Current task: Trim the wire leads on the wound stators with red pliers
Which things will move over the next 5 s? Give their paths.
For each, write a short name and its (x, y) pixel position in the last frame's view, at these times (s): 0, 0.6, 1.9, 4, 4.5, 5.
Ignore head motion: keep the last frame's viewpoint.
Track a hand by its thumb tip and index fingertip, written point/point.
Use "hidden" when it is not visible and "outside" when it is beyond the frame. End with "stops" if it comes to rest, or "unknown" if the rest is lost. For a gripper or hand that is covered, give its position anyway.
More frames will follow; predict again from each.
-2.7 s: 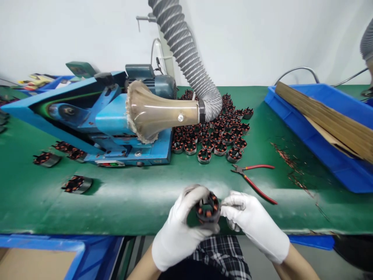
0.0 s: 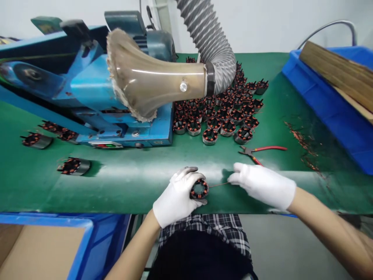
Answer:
red-handled pliers: (255, 156) (265, 166) (230, 209) (259, 159) stops
copper-wound stator: (199, 188) (207, 186) (195, 172) (185, 138) stops
copper-wound stator: (75, 166) (75, 166) (75, 166) (75, 166) (75, 166) (105, 169)
left hand: (202, 201)/(205, 180) (214, 187)/(215, 188) (198, 174)/(200, 169) (195, 180)/(194, 163) (131, 174)/(125, 160) (117, 169)/(112, 167)
right hand: (240, 178)/(235, 185) (253, 169)/(259, 164) (223, 207)/(216, 209) (187, 192)/(190, 196) unknown

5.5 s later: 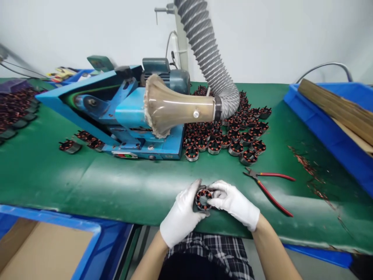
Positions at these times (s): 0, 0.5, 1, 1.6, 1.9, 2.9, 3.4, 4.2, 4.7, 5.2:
copper-wound stator: (203, 198) (208, 203) (207, 203) (206, 203) (207, 204) (214, 205) (214, 202) (206, 205) (211, 204) (220, 214)
left hand: (204, 212)/(201, 182) (216, 217)/(208, 192) (210, 210)/(210, 191) (210, 215)/(206, 183) (212, 214)/(207, 187) (216, 212)/(220, 206) (216, 210)/(219, 211) (211, 220)/(210, 184) (217, 227)/(222, 214) (218, 225)/(227, 203)
right hand: (207, 203)/(204, 191) (243, 185)/(244, 180) (214, 207)/(209, 207) (230, 194)/(222, 191) (227, 200)/(216, 198) (219, 204)/(224, 217) (251, 190)/(249, 198) (223, 206)/(216, 197) (227, 206)/(231, 222) (238, 209)/(238, 222)

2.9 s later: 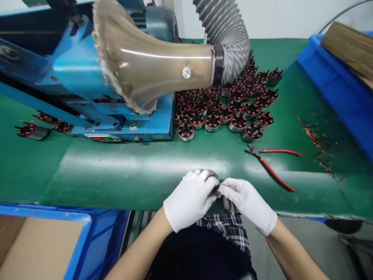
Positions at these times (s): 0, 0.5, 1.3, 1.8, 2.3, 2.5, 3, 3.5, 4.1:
copper-wound stator: (212, 187) (212, 184) (205, 189) (213, 191) (225, 203) (220, 203) (209, 206) (203, 192) (210, 185)
left hand: (215, 194)/(218, 188) (214, 192)/(218, 192) (210, 202)/(208, 166) (216, 213)/(223, 200) (217, 211)/(229, 189) (214, 206)/(223, 184) (206, 213)/(222, 197) (204, 202)/(210, 183) (218, 190)/(220, 191)
right hand: (217, 187)/(223, 199) (255, 170)/(252, 178) (223, 189)/(215, 179) (228, 191)/(232, 207) (242, 195)/(241, 209) (236, 199)/(244, 214) (228, 192)/(231, 208) (217, 187)/(216, 194) (257, 164)/(270, 153)

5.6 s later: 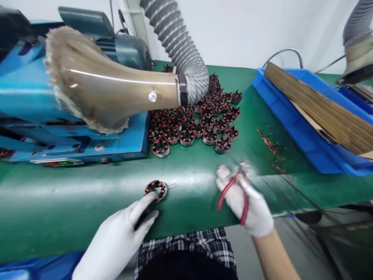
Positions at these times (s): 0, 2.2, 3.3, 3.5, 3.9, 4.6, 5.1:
red-handled pliers: (239, 185) (234, 168) stops
copper-wound stator: hidden (63, 206) (169, 200) (168, 203) (177, 206) (181, 201) (180, 198)
left hand: (152, 211)/(153, 198) (61, 214)/(69, 203) (173, 210)/(162, 186) (181, 235)/(162, 177) (177, 223)/(185, 178) (181, 208)/(187, 196) (184, 205)/(188, 203)
right hand: (240, 174)/(233, 170) (164, 195)/(165, 186) (184, 206)/(183, 193) (177, 210)/(170, 184) (185, 214)/(177, 193) (186, 200)/(187, 210) (217, 177)/(216, 183)

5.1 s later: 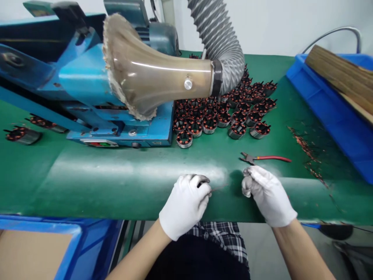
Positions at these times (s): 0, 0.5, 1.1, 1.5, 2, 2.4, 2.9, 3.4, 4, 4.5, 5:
red-handled pliers: (259, 161) (259, 161) (259, 161) (259, 161) (259, 161) (259, 161) (259, 161) (261, 164) (251, 224) (233, 220) (248, 193)
copper-wound stator: (202, 187) (205, 189) (199, 192) (208, 213) (211, 213) (208, 225) (201, 196) (196, 195) (210, 196) (210, 196) (189, 183)
left hand: (207, 194)/(210, 193) (206, 193)/(210, 190) (203, 205)/(202, 178) (203, 210)/(212, 194) (207, 217)/(217, 192) (204, 216)/(216, 199) (196, 199)/(207, 186) (205, 203)/(209, 185) (214, 196)/(216, 197) (213, 198)/(215, 200) (184, 203)/(187, 198)
right hand: (244, 171)/(241, 178) (215, 192)/(211, 194) (226, 191)/(209, 187) (224, 202)/(231, 215) (234, 208)/(237, 223) (227, 203)/(233, 222) (209, 190)/(212, 200) (257, 170)/(259, 158) (245, 230)/(240, 217) (227, 219)/(223, 216) (253, 186)/(241, 179)

